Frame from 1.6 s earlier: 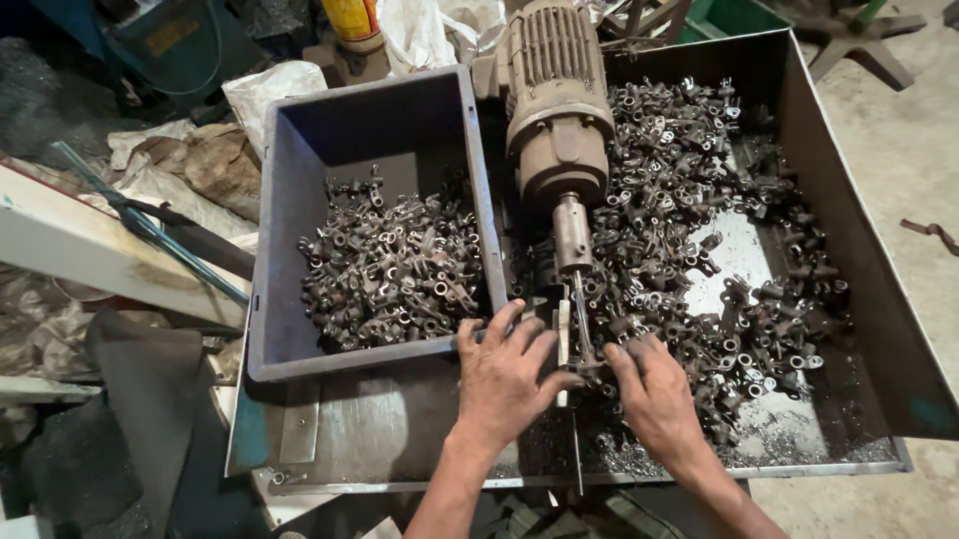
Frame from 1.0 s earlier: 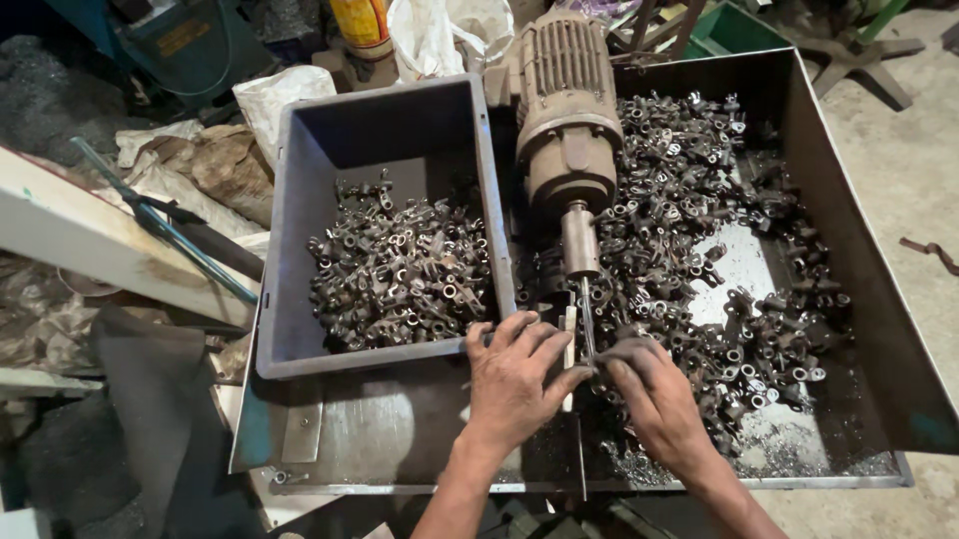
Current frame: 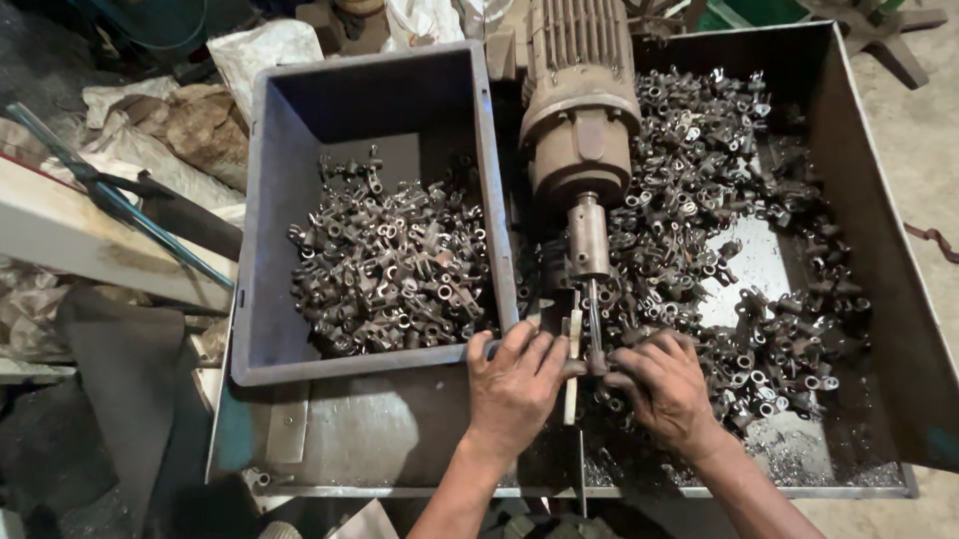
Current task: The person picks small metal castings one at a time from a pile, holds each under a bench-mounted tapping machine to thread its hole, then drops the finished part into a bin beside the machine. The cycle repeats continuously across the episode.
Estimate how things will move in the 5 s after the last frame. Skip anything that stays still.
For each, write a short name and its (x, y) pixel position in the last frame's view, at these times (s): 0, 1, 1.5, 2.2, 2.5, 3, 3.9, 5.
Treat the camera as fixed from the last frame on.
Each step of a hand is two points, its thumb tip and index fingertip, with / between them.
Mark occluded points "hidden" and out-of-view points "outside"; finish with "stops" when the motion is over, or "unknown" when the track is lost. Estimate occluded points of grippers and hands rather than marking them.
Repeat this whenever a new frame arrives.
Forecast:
small dark metal casting: (596, 365) (596, 348) (594, 338) (598, 367) (425, 248) hidden hidden hidden
small dark metal casting: hidden hidden hidden hidden (607, 356) (609, 362) (588, 372) (582, 357)
left hand: (567, 368)/(561, 340) (568, 355)/(575, 334) (566, 355)/(577, 328) (577, 376)/(575, 369) (461, 291)/(429, 266) (484, 280)/(438, 211) (468, 229)/(435, 193) (574, 370)/(572, 361)
right hand: (607, 376)/(615, 350) (615, 352)/(614, 334) (615, 348)/(613, 324) (623, 377)/(617, 349) (611, 397)/(588, 357) (612, 387)/(603, 361) (606, 372)/(600, 354) (599, 328)/(594, 381)

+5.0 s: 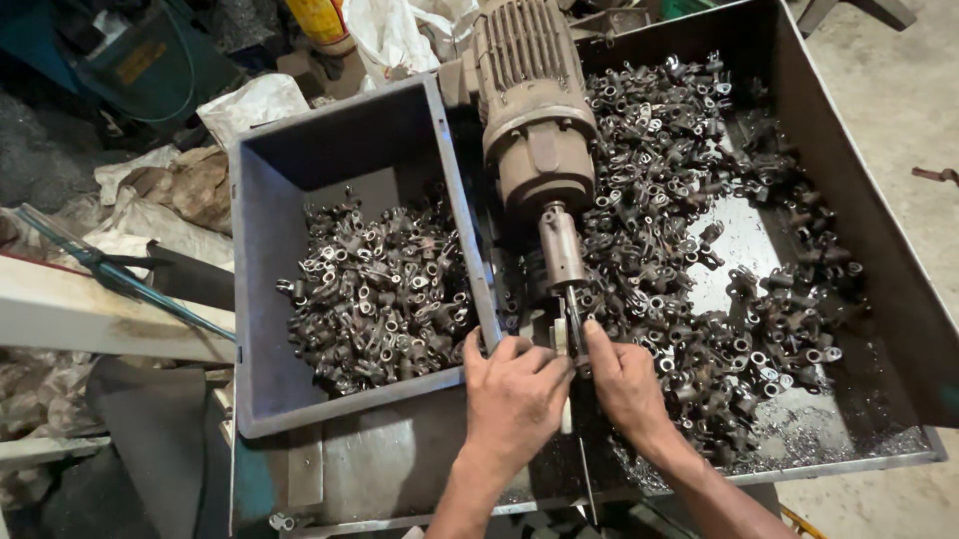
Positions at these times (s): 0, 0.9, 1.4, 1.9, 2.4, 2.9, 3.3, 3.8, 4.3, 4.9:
small dark metal casting: (580, 361) (574, 353) (419, 305) hidden hidden hidden hidden hidden hidden hidden
small dark metal casting: hidden hidden (659, 294) (609, 375) (586, 361) (577, 350) (579, 343) (571, 337) (471, 322) hidden
small dark metal casting: hidden hidden hidden hidden hidden hidden hidden hidden (686, 281) (609, 379)
left hand: (570, 376)/(566, 367) (568, 367)/(561, 360) (417, 316)/(434, 303) (589, 399)/(568, 361) (567, 366)/(565, 356) (569, 361)/(565, 350) (567, 352)/(565, 342) (564, 351)/(561, 342) (481, 344)/(488, 328) (586, 400)/(559, 359)
right hand: (594, 328)/(599, 382) (585, 317)/(594, 369) (631, 307)/(661, 286) (638, 372)/(630, 354) (601, 347)/(591, 361) (587, 312)/(596, 365) (589, 302)/(565, 334) (584, 303)/(571, 350) (645, 282)/(687, 279) (641, 376)/(635, 362)

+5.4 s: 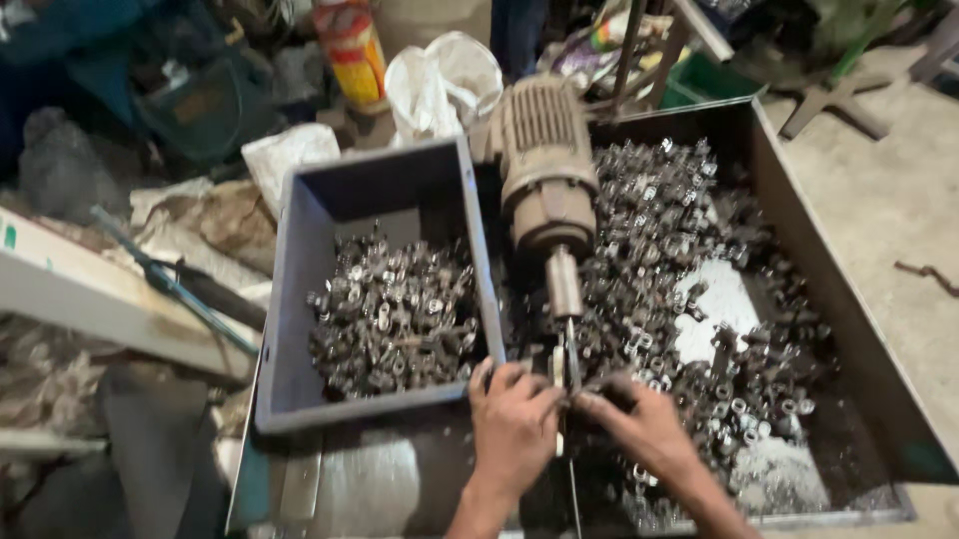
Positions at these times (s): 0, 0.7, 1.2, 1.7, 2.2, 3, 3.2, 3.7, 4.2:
small dark metal casting: (577, 401) (575, 379) (574, 377) (580, 418) hidden hidden hidden hidden hidden
small dark metal casting: hidden hidden hidden hidden hidden (649, 325) (668, 331) (587, 402) (574, 378)
left hand: (560, 406)/(561, 397) (569, 392)/(566, 379) (563, 386)/(561, 375) (555, 414)/(553, 406) (502, 371)/(505, 362) (558, 392)/(550, 381) (561, 397)/(552, 384) (572, 415)/(561, 404) (571, 388)/(567, 373)
right hand: (590, 398)/(593, 394) (582, 331)/(563, 370) (585, 331)/(554, 352) (600, 378)/(577, 432) (659, 360)/(674, 345) (626, 331)/(642, 321) (646, 339)/(655, 328) (610, 392)/(601, 388) (574, 350)/(568, 390)

